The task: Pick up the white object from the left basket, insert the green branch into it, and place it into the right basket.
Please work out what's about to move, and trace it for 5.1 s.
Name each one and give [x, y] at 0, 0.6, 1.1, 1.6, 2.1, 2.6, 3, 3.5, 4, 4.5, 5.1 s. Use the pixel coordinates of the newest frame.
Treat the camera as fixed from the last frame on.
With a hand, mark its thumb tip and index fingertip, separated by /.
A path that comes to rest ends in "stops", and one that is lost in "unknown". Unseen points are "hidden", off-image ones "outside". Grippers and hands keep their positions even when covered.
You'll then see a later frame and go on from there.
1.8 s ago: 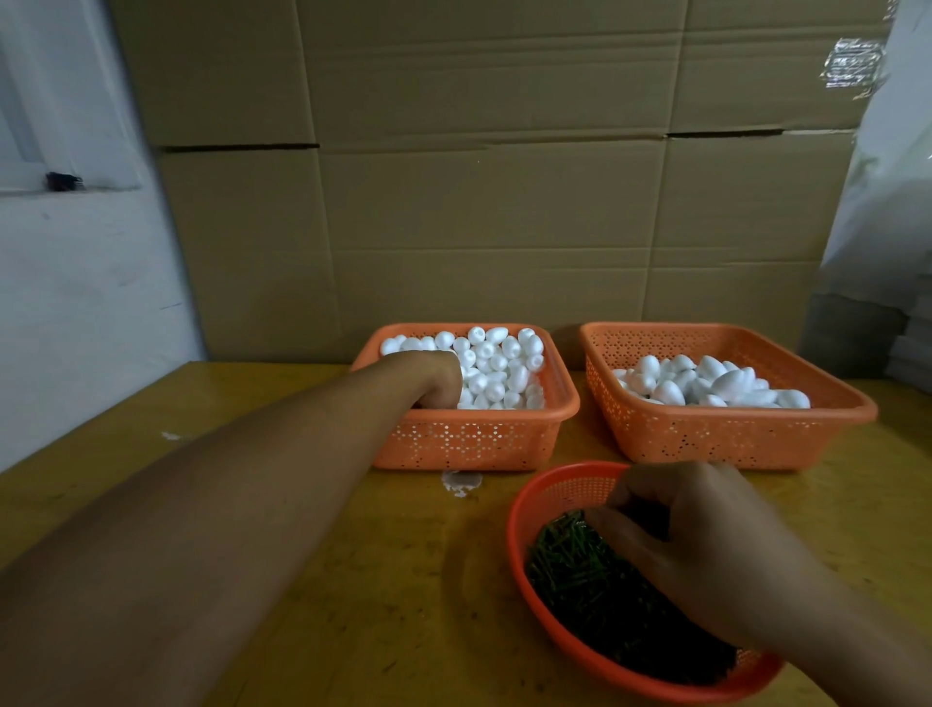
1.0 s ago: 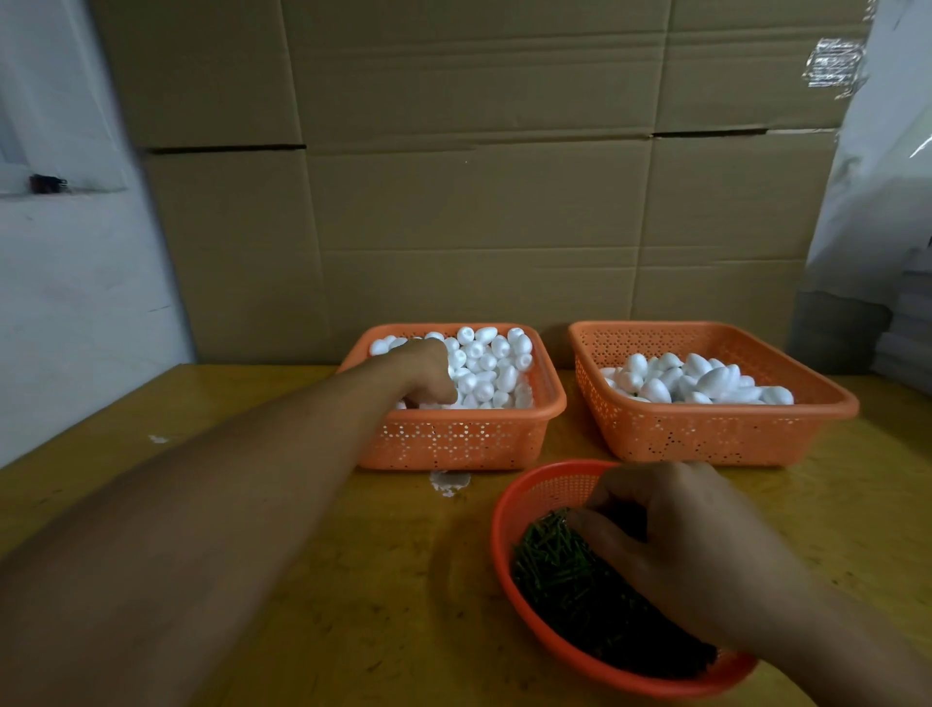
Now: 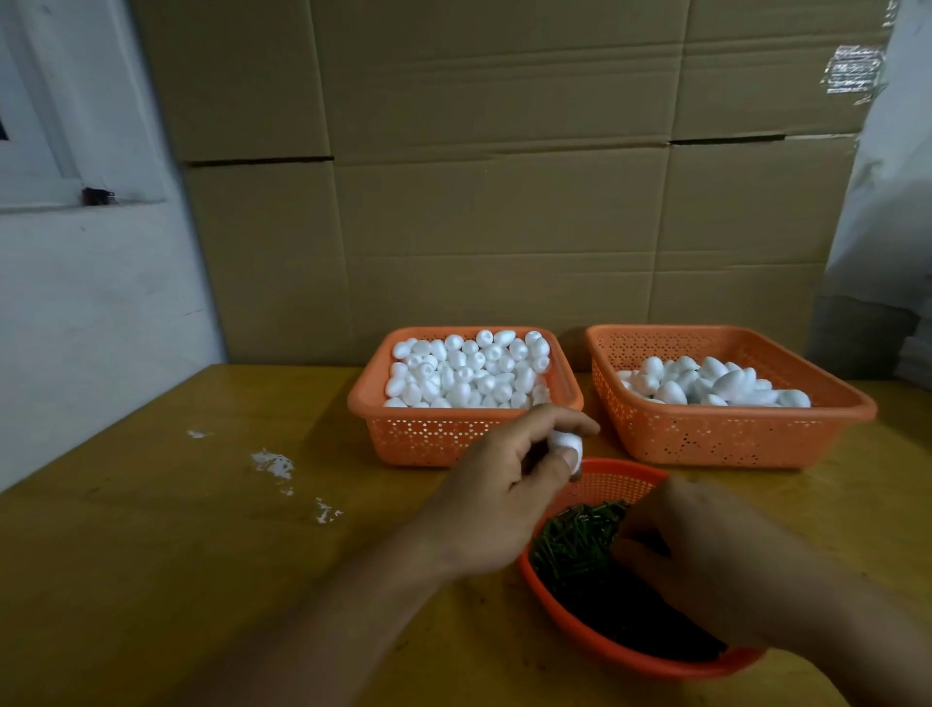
white foam bud: [565, 450] [580, 452] [571, 467] [544, 447] [542, 447] [552, 452] [560, 454] [566, 437] [565, 433] [565, 431] [685, 356]
left hand: [576, 456]/[601, 432] [602, 454]/[604, 476] [569, 437]/[592, 466] [539, 417]/[565, 441] [539, 416]/[555, 438] [553, 419]/[567, 452] [563, 422]/[566, 459] [581, 428]/[594, 450] [578, 425]/[582, 470] [581, 427]/[586, 471] [578, 444]/[565, 492]
right hand: [602, 538]/[622, 552] [586, 585]/[609, 575] [591, 574]/[604, 568] [588, 505]/[599, 511] [595, 483]/[596, 475] [583, 486]/[572, 467] [579, 484]/[569, 476] [588, 465]/[579, 474] [583, 468]/[576, 483] [573, 471]/[570, 483] [690, 359]/[699, 391]

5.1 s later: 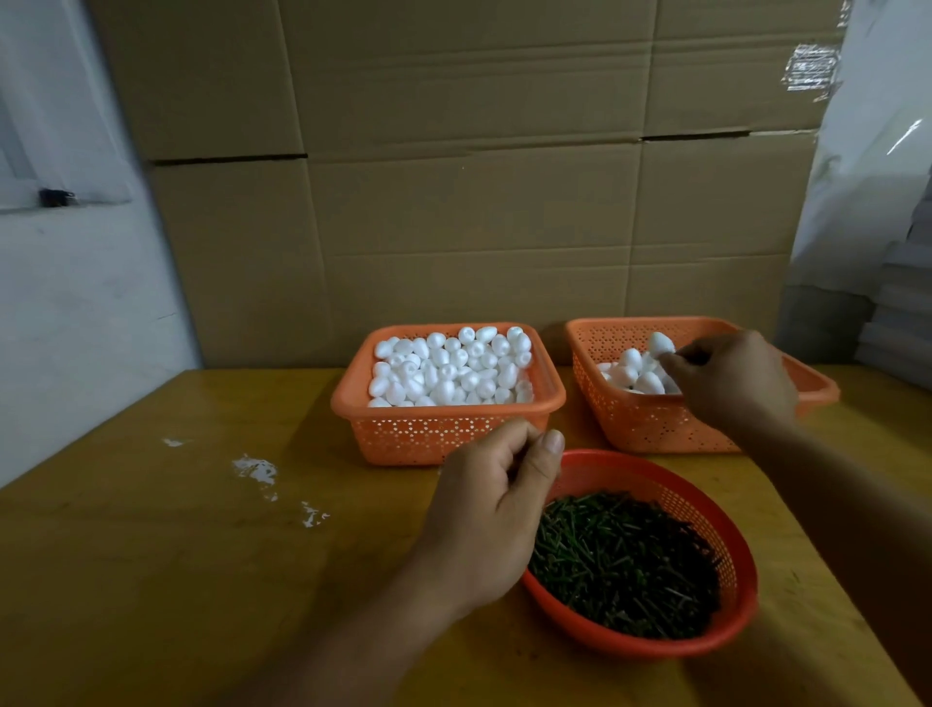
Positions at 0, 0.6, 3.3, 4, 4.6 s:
left hand: [563, 436]/[552, 483] [576, 447]/[535, 512] [441, 414]/[439, 400] [442, 341]/[453, 333] [535, 428]/[561, 388]
right hand: [666, 349]/[675, 380] [668, 368]/[690, 380] [616, 490]/[603, 521] [617, 494]/[604, 522] [558, 581]/[574, 539]

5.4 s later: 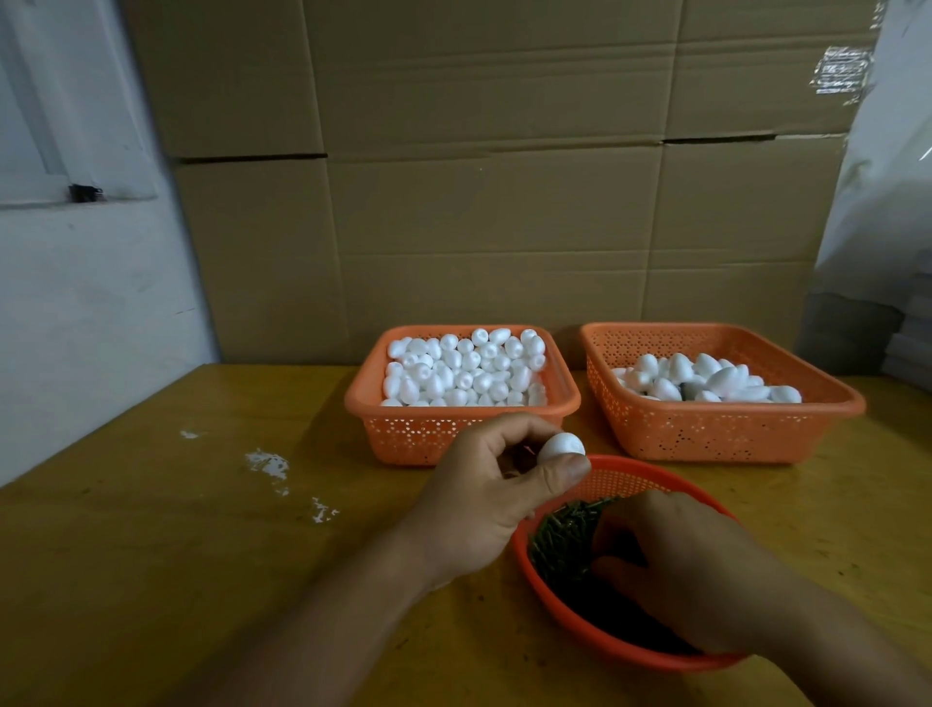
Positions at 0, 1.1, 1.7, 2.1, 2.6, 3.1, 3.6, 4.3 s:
left hand: [583, 461]/[580, 455] [550, 419]/[563, 455] [564, 433]/[565, 470] [576, 445]/[571, 462] [571, 449]/[574, 458] [582, 452]/[583, 460] [581, 445]/[584, 465] [595, 448]/[593, 454]
right hand: [585, 552]/[592, 552] [604, 472]/[586, 457] [590, 487]/[576, 474] [585, 482]/[579, 484] [581, 484]/[577, 487] [587, 482]/[578, 486] [590, 473]/[574, 476] [587, 470]/[572, 480]

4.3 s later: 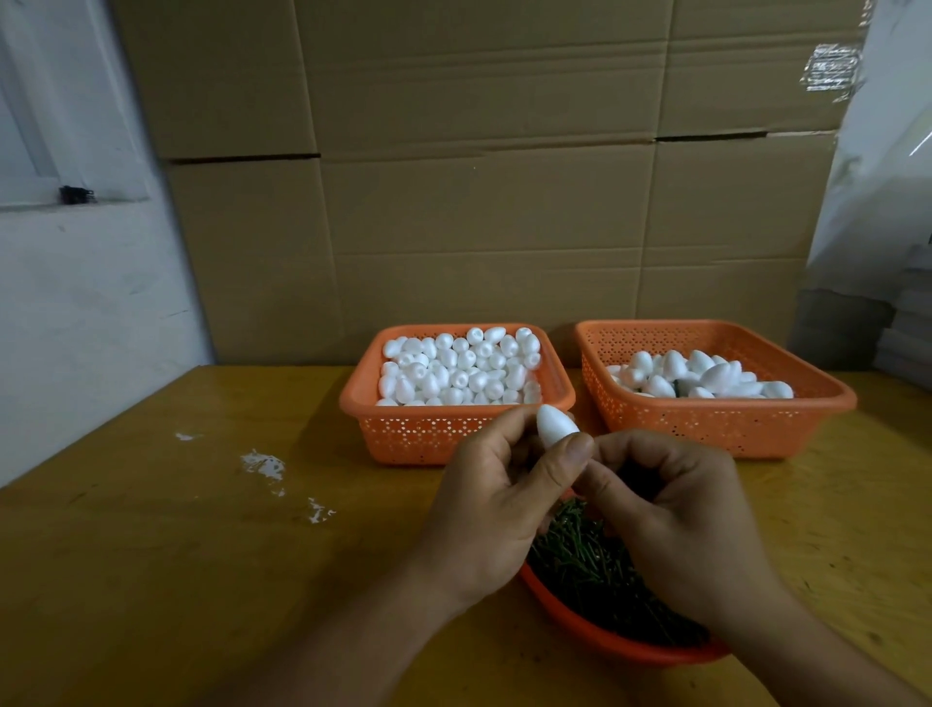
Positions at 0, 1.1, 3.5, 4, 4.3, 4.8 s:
white foam bud: [556, 429] [688, 358] [683, 369] stops
white foam bud: hidden hidden hidden [455, 342] [471, 348] [554, 454]
left hand: [588, 445]/[587, 451] [580, 454]/[530, 525] [439, 404]/[433, 401] [451, 362]/[453, 333] [470, 361]/[493, 342] [567, 479]/[586, 447]
right hand: [580, 467]/[565, 477] [688, 378]/[710, 378] [611, 486]/[590, 488] [610, 489]/[590, 492] [585, 511]/[587, 509] [582, 577]/[601, 549]

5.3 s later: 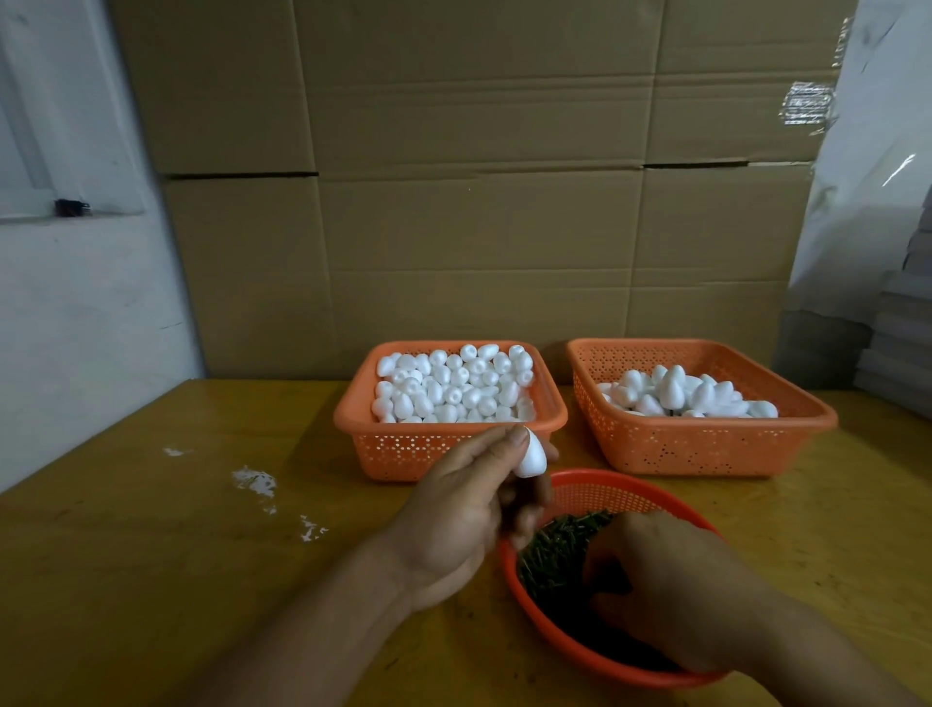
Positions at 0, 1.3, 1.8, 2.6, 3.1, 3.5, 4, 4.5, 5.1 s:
white foam bud: [530, 455] [529, 470] [538, 476] [547, 466] [550, 459] [552, 459] [656, 372] stops
green stem: hidden [574, 472] [563, 486] [562, 488] hidden hidden hidden hidden hidden
left hand: [528, 435]/[558, 459] [534, 432]/[548, 470] [542, 437]/[556, 474] [562, 451]/[569, 478] [565, 451]/[571, 478] [573, 455]/[577, 477] [555, 484]/[557, 507] [559, 471]/[543, 542] [555, 488]/[530, 506]
right hand: [582, 591]/[573, 576] [588, 486]/[604, 506] [574, 502]/[590, 517] [557, 504]/[556, 509] [566, 501]/[562, 513] [571, 500]/[564, 502] [666, 386]/[667, 391] [676, 395]/[703, 408] [682, 387]/[680, 409]

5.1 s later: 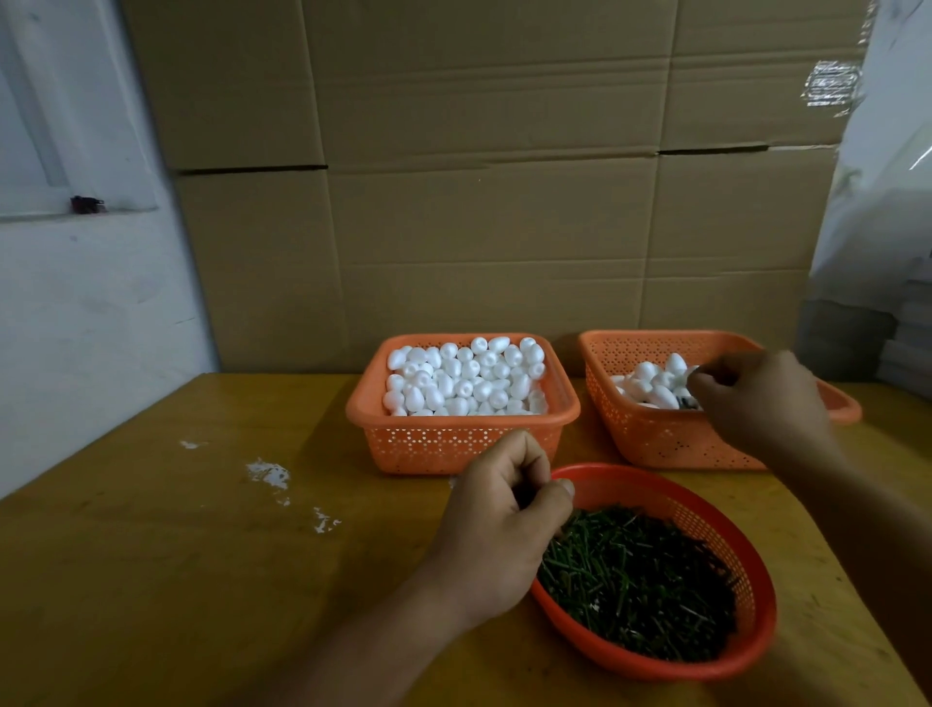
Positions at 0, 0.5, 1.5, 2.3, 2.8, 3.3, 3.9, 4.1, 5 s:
white foam bud: hidden hidden hidden hidden [496, 346] [558, 444] [571, 460] [567, 459] [561, 460]
left hand: [570, 482]/[544, 500] [512, 412]/[507, 444] [467, 422]/[466, 420] [486, 413]/[468, 395] [493, 350]/[501, 346] [552, 430]/[581, 424] [585, 479]/[592, 456] [583, 476]/[584, 455] [563, 459]/[581, 467]
right hand: [699, 379]/[697, 402] [628, 466]/[609, 447] [615, 482]/[598, 465] [604, 491]/[589, 472] [597, 516]/[588, 505] [583, 588]/[614, 550] [597, 584]/[587, 561] [598, 576]/[591, 560] [616, 483]/[608, 463]

